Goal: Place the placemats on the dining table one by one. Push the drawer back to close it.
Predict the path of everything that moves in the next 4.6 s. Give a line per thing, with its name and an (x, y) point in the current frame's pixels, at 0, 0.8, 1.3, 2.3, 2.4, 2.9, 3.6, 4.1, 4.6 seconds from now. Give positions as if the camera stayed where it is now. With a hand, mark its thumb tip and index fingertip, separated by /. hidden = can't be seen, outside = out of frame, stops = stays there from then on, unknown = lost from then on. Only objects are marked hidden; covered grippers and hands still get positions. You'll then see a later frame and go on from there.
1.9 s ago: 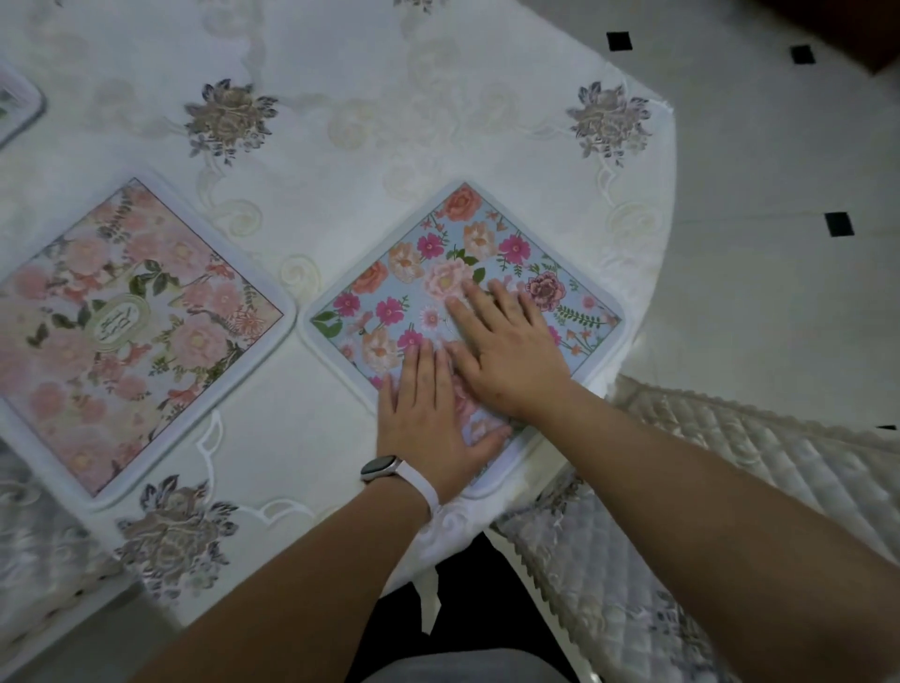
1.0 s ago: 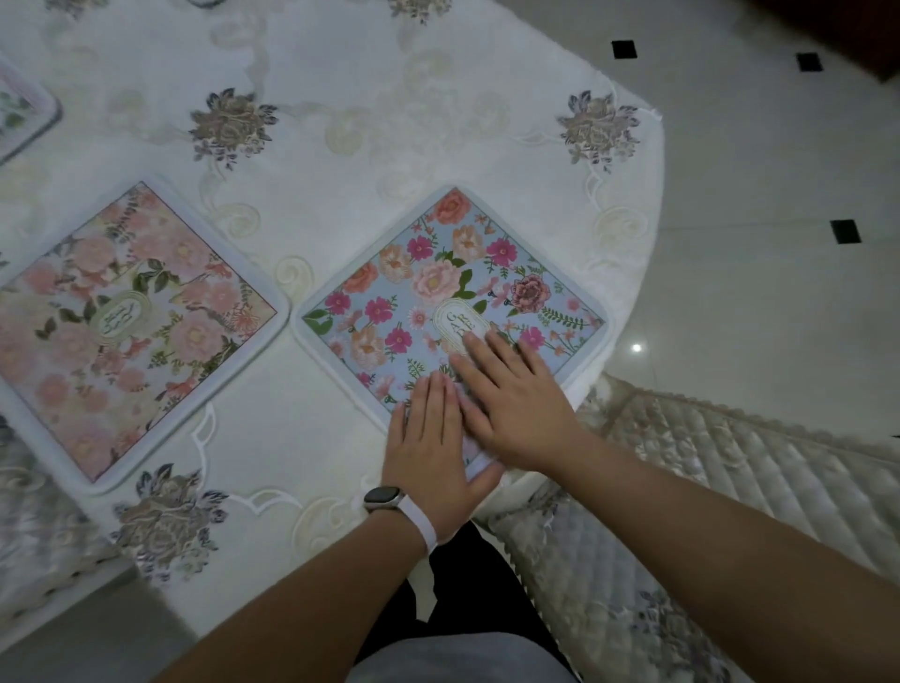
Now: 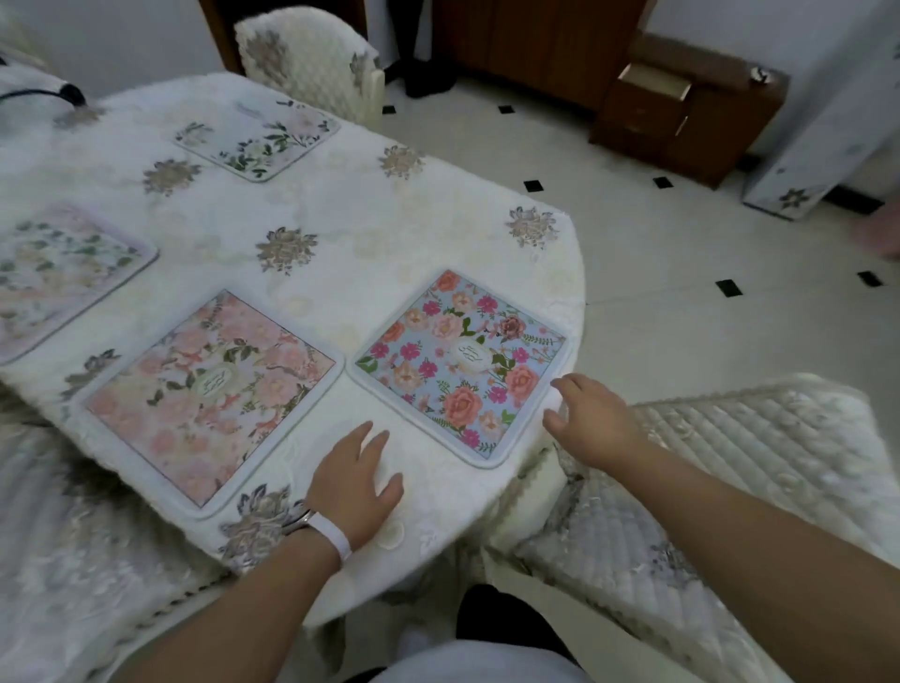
left hand: (403, 471)/(383, 433) (587, 579)/(578, 520) outside outside outside outside outside outside/(872, 142) (828, 76)/(805, 79)
right hand: (547, 410)/(556, 380) (781, 579)/(801, 521) outside outside outside outside outside outside (888, 81)/(879, 80)

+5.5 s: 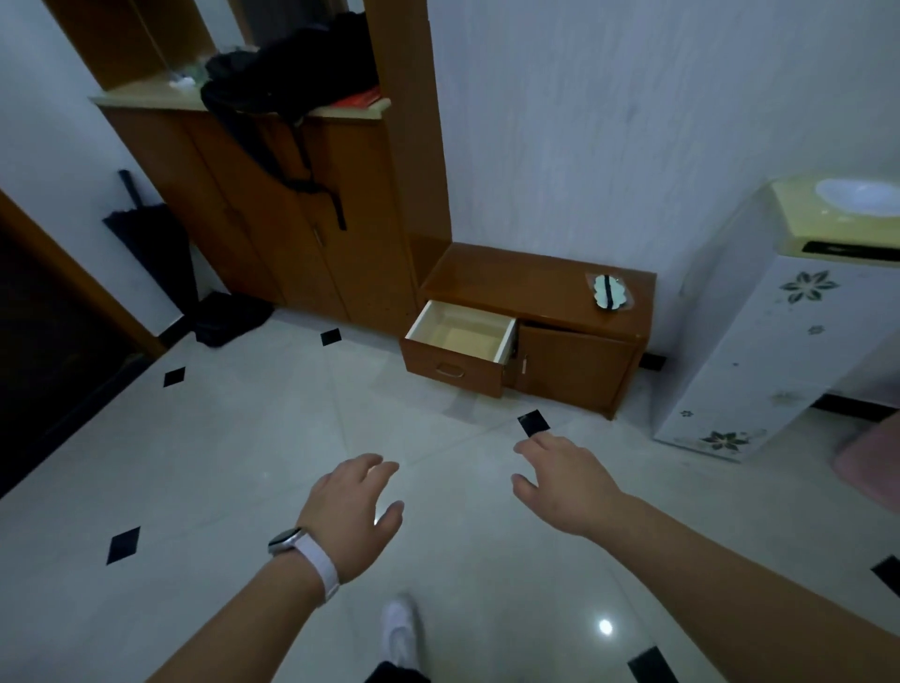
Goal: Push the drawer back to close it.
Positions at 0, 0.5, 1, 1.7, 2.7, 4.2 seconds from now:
wooden drawer with metal handle: (458, 346) (458, 346) (458, 346) (458, 342) (464, 340) (471, 324)
left hand: (397, 506)/(389, 479) (367, 352)/(373, 344) (368, 307)/(378, 304) (430, 346)/(435, 330) (442, 341)/(444, 318) (457, 314)/(455, 290)
right hand: (512, 469)/(514, 441) (447, 351)/(456, 338) (429, 306)/(441, 306) (470, 352)/(478, 341) (468, 348)/(479, 326) (484, 321)/(496, 298)

